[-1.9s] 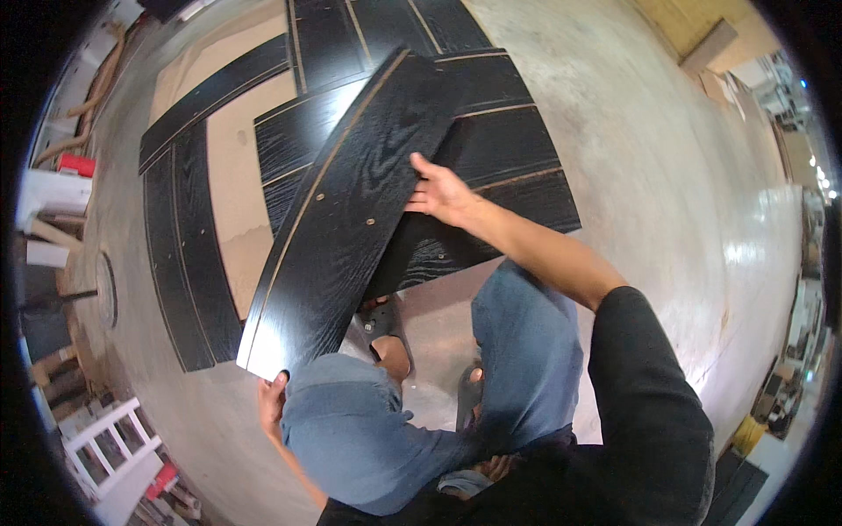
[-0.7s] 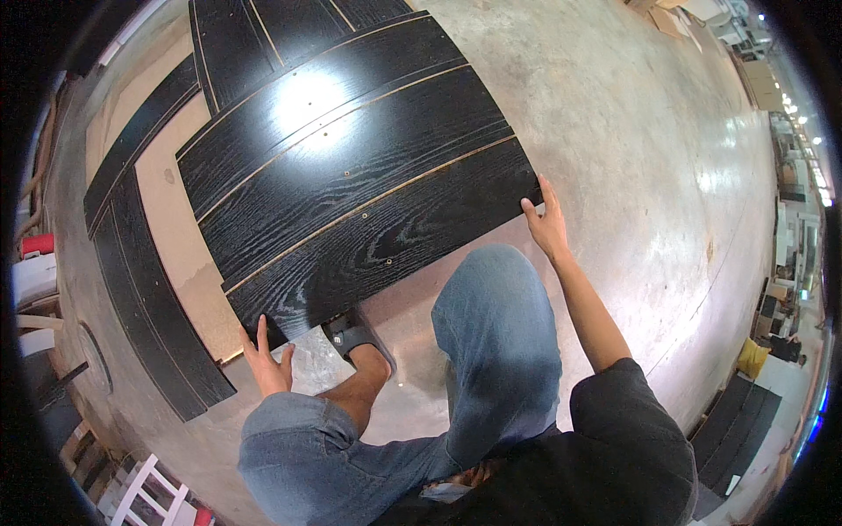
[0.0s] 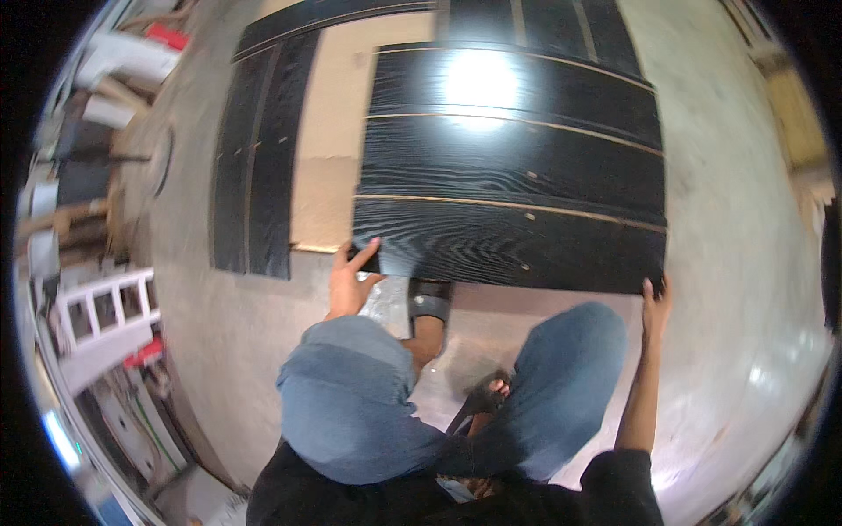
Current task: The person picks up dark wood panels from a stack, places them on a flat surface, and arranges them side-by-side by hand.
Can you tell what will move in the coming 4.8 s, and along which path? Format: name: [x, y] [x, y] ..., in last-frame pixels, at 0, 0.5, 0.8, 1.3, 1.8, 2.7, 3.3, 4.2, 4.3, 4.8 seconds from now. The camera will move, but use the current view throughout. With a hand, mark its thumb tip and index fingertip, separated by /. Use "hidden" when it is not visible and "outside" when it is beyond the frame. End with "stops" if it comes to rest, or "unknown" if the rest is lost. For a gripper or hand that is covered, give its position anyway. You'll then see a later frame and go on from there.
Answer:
black wood-grain panel: [278, 151] [278, 151] [271, 169] [264, 172] [486, 143] [522, 165] stops
black wood-grain panel: [237, 158] [237, 158] [237, 158] [237, 158] [237, 158] [237, 158] [237, 158] [237, 158] [237, 158] [221, 173]
left hand: [381, 279]/[376, 241] [275, 274]/[274, 285] [272, 272]/[276, 264] [240, 350]/[244, 333] [290, 181]/[308, 176] [381, 193]/[372, 159] [368, 190]/[361, 173] [330, 209]/[318, 200] [271, 233]/[252, 239] [215, 262]/[220, 252]
right hand: [647, 280]/[661, 271] [661, 253]/[678, 240] [511, 186]/[506, 169] [428, 95]/[428, 107] [672, 161]/[666, 154] [663, 211]/[666, 202] [665, 213]/[663, 215] [673, 213]/[671, 211] [688, 215]/[690, 211] [600, 138]/[597, 123]

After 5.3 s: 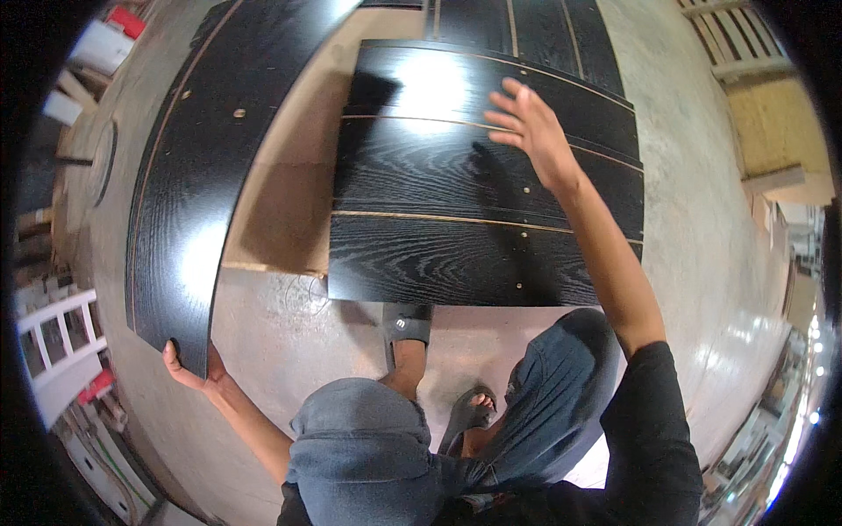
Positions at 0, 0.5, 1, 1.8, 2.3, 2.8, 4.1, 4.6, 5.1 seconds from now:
black wood-grain panel: [493, 260] [493, 260] [493, 260] [493, 260] [493, 260] [493, 260] [505, 268] [514, 265] [501, 263]
black wood-grain panel: [497, 174] [497, 174] [497, 174] [497, 174] [497, 174] [497, 174] [510, 177] [516, 175] [513, 162]
black wood-grain panel: [210, 145] [485, 99] [508, 96] [497, 98] [517, 99] [515, 91] stops
left hand: [167, 346]/[166, 321] [305, 88]/[314, 94] [354, 63]/[331, 70] [350, 101]/[336, 89] [361, 104]/[341, 92] [371, 267]/[341, 224] [347, 200]/[336, 177] [347, 199]/[336, 177] [316, 267]/[291, 247]
right hand: [527, 94]/[510, 87] [654, 137]/[643, 132] [641, 155]/[644, 156] [627, 153]/[627, 152] [645, 156]/[649, 156] [646, 278]/[663, 271] [642, 225]/[639, 225] [636, 227]/[630, 227] [661, 224]/[664, 210]

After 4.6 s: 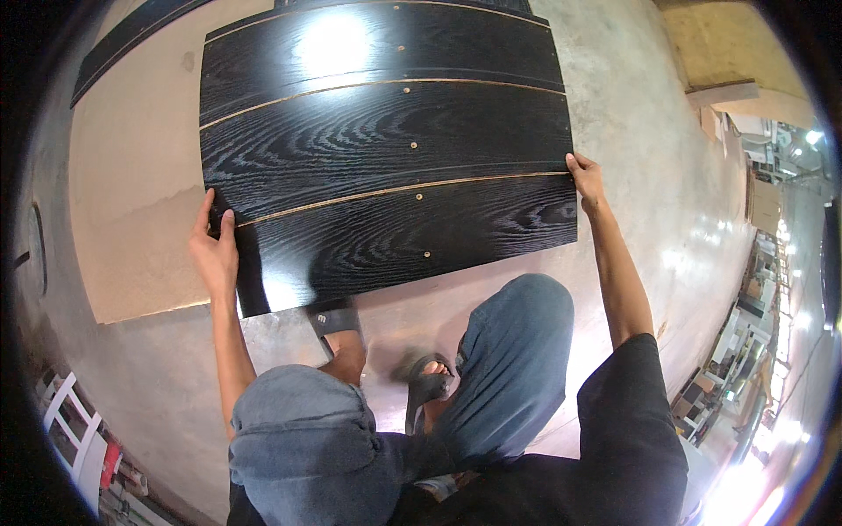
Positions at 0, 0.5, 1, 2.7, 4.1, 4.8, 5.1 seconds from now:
black wood-grain panel: [421, 230] [403, 236] stops
black wood-grain panel: [405, 129] [352, 113] stops
left hand: [227, 212]/[212, 192] [214, 297]/[190, 282] outside unknown
right hand: [566, 155]/[560, 156] [594, 151]/[596, 135] outside [105, 484]/[114, 486] unknown

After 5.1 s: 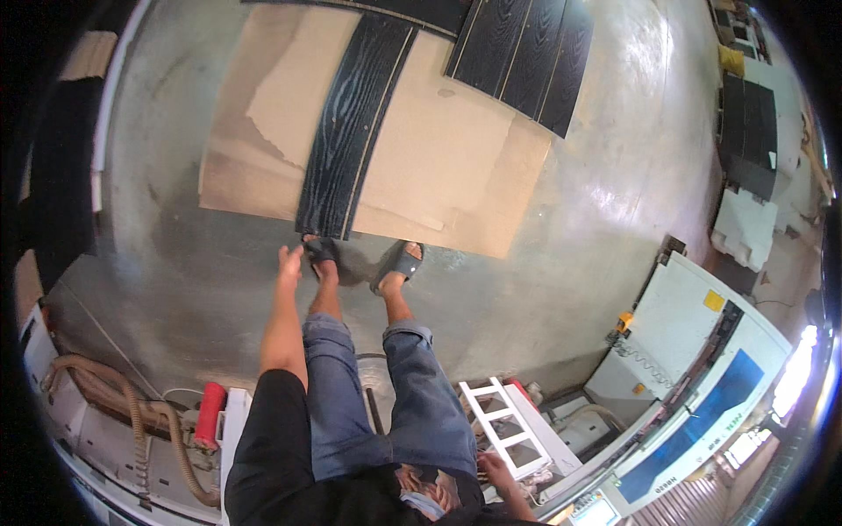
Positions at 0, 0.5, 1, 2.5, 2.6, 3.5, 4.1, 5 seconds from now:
black wood-grain panel: [353, 121] [331, 142] [188, 133] [550, 96] [550, 96] [561, 70] [562, 66] [568, 60]
left hand: [303, 246]/[287, 247] [286, 237]/[293, 238] [106, 239]/[115, 233] [564, 55]/[571, 45] [565, 55]/[572, 45] [535, 68]/[556, 70] [538, 65]/[559, 66] [541, 54]/[565, 53]
right hand: [482, 455]/[474, 455] [494, 438]/[485, 435] [477, 394]/[470, 386] [510, 222]/[506, 223] [509, 220]/[506, 220] [529, 148]/[529, 152] [533, 143]/[534, 149] [540, 151]/[541, 161]

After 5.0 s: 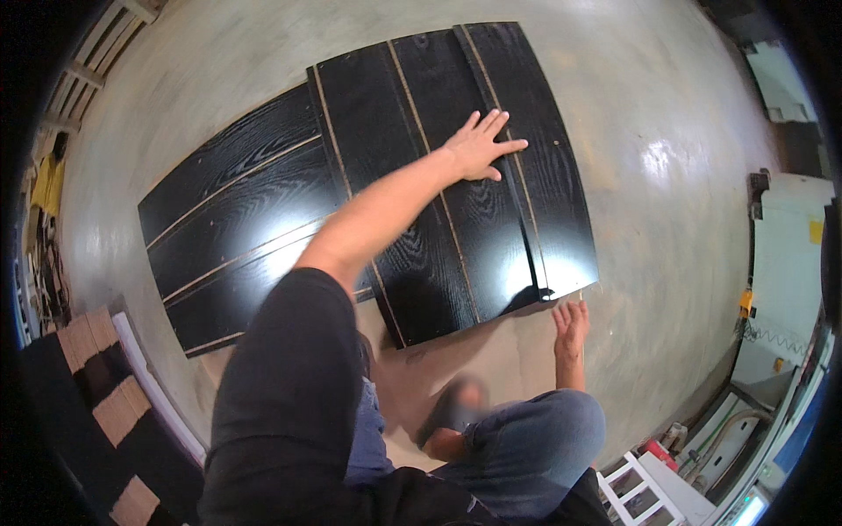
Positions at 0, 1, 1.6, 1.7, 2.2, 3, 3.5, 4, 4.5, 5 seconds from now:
black wood-grain panel: [237, 300] [264, 301] [213, 316] [195, 317] [272, 194] [464, 184] [463, 203] [465, 187] stops
left hand: [498, 174]/[526, 143] [218, 341]/[208, 364] [157, 343]/[155, 342] [128, 350]/[128, 346] [162, 103]/[176, 65] [372, 13]/[380, 25] [393, 100]/[376, 106] [409, 151]/[392, 122] [409, 144]/[391, 116] [411, 144]/[393, 118]
right hand: [574, 304]/[582, 299] [352, 328]/[329, 294] [343, 336]/[312, 310] [340, 337]/[309, 312] [528, 168]/[577, 38] [525, 336]/[516, 323] [516, 331]/[513, 331] [525, 318]/[523, 312] [519, 315]/[520, 301] [517, 313]/[523, 296]

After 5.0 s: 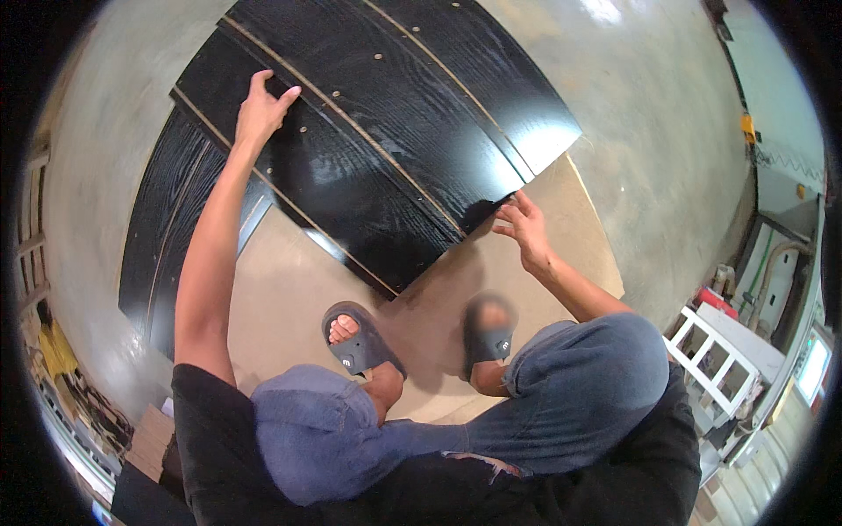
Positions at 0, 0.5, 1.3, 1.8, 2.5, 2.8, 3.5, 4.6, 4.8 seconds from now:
black wood-grain panel: [182, 237] [196, 261] [221, 298] [224, 330] [451, 24] [474, 33] [460, 23] [449, 12] [449, 12]
black wood-grain panel: [151, 210] [151, 210] [151, 210] [151, 210] [151, 210] [151, 210] [153, 218] [199, 349] [205, 351]
left hand: [302, 89]/[275, 76] [207, 228]/[181, 223] [257, 310]/[264, 303] [213, 359]/[221, 334] [300, 199]/[310, 176] [271, 226]/[278, 209] [193, 167]/[174, 156] [226, 365]/[214, 366] [241, 372]/[241, 391]
right hand: [505, 207]/[506, 185] [499, 201]/[493, 189] [255, 248]/[237, 214] [258, 296]/[268, 264] [559, 67]/[559, 82] [568, 66]/[574, 81] [542, 71]/[561, 50] [558, 51]/[567, 42] [562, 33]/[571, 24]

